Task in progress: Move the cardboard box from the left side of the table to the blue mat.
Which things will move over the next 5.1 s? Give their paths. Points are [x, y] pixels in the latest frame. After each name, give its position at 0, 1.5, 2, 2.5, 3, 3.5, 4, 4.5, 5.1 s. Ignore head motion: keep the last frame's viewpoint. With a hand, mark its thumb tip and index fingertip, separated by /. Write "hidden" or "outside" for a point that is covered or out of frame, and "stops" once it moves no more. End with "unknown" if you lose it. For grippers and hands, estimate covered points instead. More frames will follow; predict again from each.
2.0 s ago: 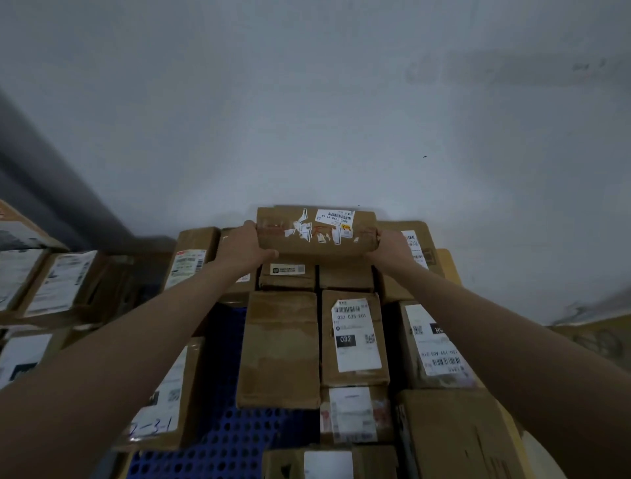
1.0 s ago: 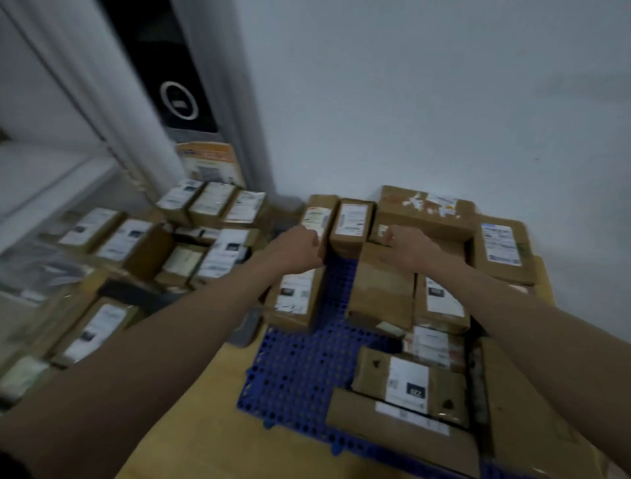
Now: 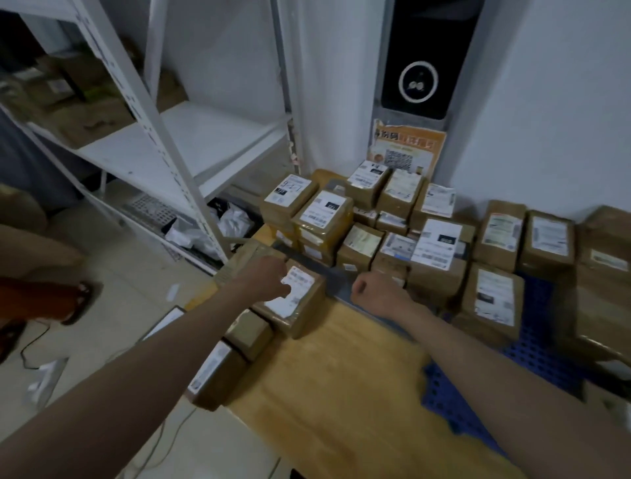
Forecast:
small cardboard box with 15H label: [293, 297] [347, 309] [465, 385] [598, 333] [599, 222] [573, 212] [568, 212] [565, 220] [565, 220]
left hand: [290, 284]/[283, 272] [328, 344]/[323, 299] [450, 432]/[460, 372] [586, 381]/[567, 317] [589, 250]/[577, 221] [567, 231]/[567, 209] [547, 236]/[538, 206] [527, 253]/[527, 238] [375, 337]/[373, 315]
right hand: [355, 294]/[358, 301] [339, 351]/[357, 330] [490, 458]/[481, 421] outside/[629, 382] [626, 264]/[624, 258] [593, 233]/[595, 233] [590, 237]/[597, 231] [584, 272]/[589, 247] [445, 341]/[445, 316]

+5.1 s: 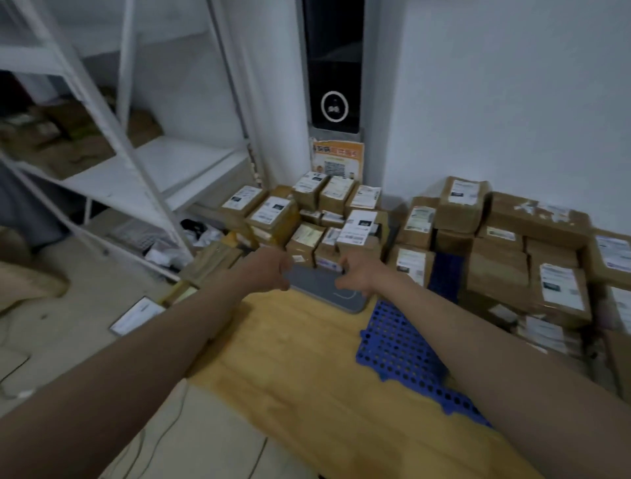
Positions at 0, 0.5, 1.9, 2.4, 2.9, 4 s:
wide cardboard box with large barcode label: [138, 318] [138, 318] [145, 358] [299, 389] [462, 343] [552, 251]
left hand: [288, 283]/[287, 269] [169, 317]/[176, 295] [109, 378]/[108, 348] [263, 396]/[265, 359] [425, 353]/[427, 300] [531, 253]/[502, 222]
right hand: [336, 280]/[344, 268] [231, 306]/[238, 295] [164, 375]/[168, 359] [326, 438]/[332, 399] [508, 405]/[509, 372] [602, 275]/[607, 257]

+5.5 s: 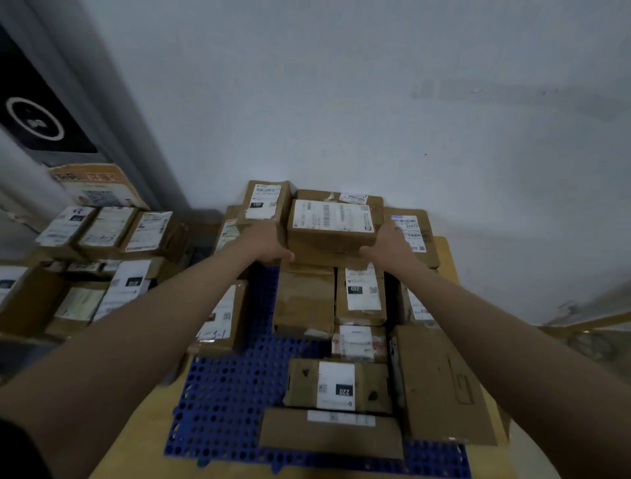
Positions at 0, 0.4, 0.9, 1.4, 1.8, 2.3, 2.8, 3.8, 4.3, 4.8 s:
small cardboard box with 010 label and black marks: [133, 286] [133, 286] [133, 286] [133, 286] [135, 295] [132, 290] [186, 278] [260, 263] stops
left hand: [294, 257]/[278, 239] [202, 326]/[171, 325] [95, 382]/[92, 366] [58, 371]/[59, 349] [89, 342]/[104, 309] [98, 339]/[114, 305] [160, 328]/[167, 301] [254, 295]/[245, 268] [253, 297]/[251, 272] [250, 317]/[246, 280]
right hand: [362, 250]/[382, 231] [275, 304]/[286, 295] [170, 357]/[191, 348] [90, 367]/[107, 364] [104, 328]/[124, 319] [124, 306]/[141, 303] [192, 299]/[207, 280] [237, 282]/[274, 265] [234, 276]/[270, 260] [231, 277]/[268, 262]

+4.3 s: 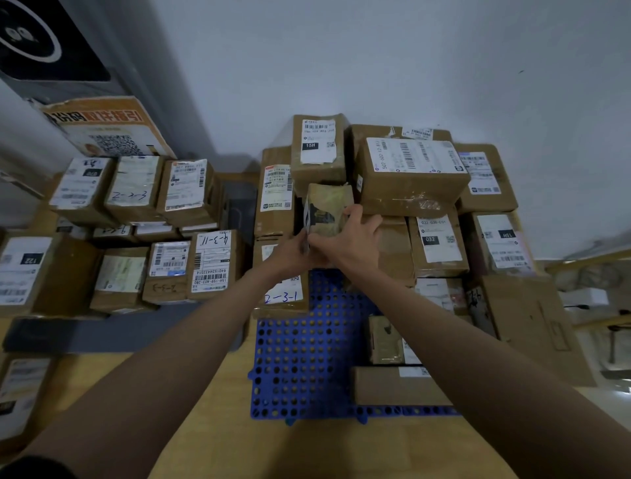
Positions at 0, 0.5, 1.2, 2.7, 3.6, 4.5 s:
small cardboard box with 010 label and black marks: [328, 215] [327, 217] [321, 221] [327, 237] stops
left hand: [330, 256]/[315, 228] [327, 279]/[309, 237] [283, 317]/[296, 248] [231, 364]/[239, 309] outside/[57, 452] outside
right hand: [310, 235]/[346, 214] [307, 236]/[344, 216] [302, 248]/[336, 228] [270, 341]/[271, 320] [108, 460]/[114, 425] outside

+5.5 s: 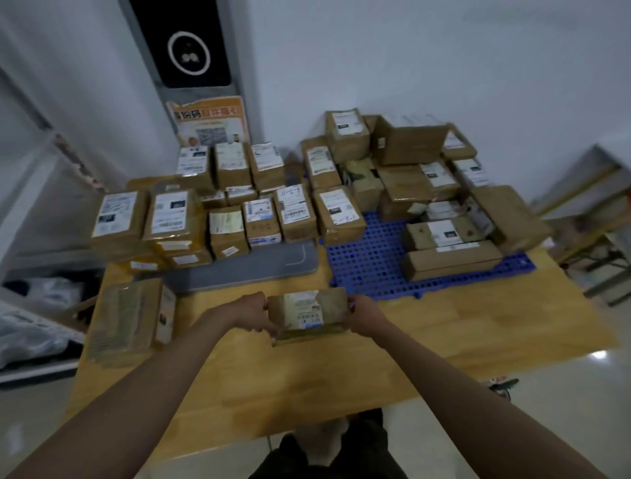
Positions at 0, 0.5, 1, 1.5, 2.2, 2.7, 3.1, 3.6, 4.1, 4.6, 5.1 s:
small cardboard box with pale green label: [308, 313] [351, 275] [370, 255] [368, 257] [355, 260] [347, 259] stops
taped cardboard box with printed text: [133, 320] [133, 320] [133, 320] [133, 320] [133, 320] [133, 320] [133, 320] [133, 320] [133, 320] [142, 316] [189, 314]
left hand: [280, 336]/[269, 323] [329, 294]/[327, 276] [353, 272]/[335, 252] [345, 262]/[333, 237] [340, 261]/[330, 252] [336, 254]/[329, 248] [332, 262]/[326, 251] [294, 300]/[279, 285] [166, 339]/[145, 326] [127, 361]/[79, 328] [191, 347]/[151, 325]
right hand: [337, 318]/[342, 308] [380, 278]/[384, 267] [399, 256]/[397, 242] [395, 270]/[394, 256] [383, 283]/[380, 272] [373, 283]/[366, 273] [374, 264]/[381, 253] [338, 268]/[324, 258] [227, 320]/[221, 306] [151, 358]/[166, 326] [208, 344]/[213, 319]

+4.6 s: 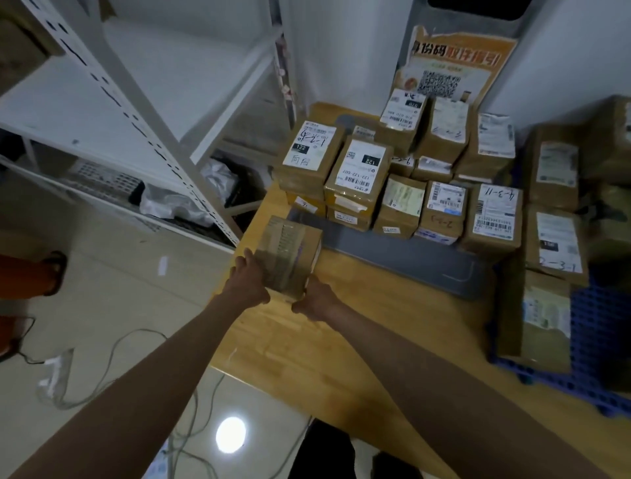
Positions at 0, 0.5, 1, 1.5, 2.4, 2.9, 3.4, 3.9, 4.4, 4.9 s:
taped cardboard box with printed text: [289, 257] [334, 285] [481, 324] outside outside outside outside [630, 345] [619, 341] [618, 340]
left hand: [268, 299]/[243, 247] [330, 328]/[300, 279] [482, 400]/[453, 309] outside outside outside outside/[624, 312] [623, 386]/[588, 326] [613, 382]/[575, 313] [605, 381]/[570, 311]
right hand: [289, 309]/[306, 280] [348, 336]/[356, 306] [511, 413]/[510, 368] outside outside outside outside outside outside outside

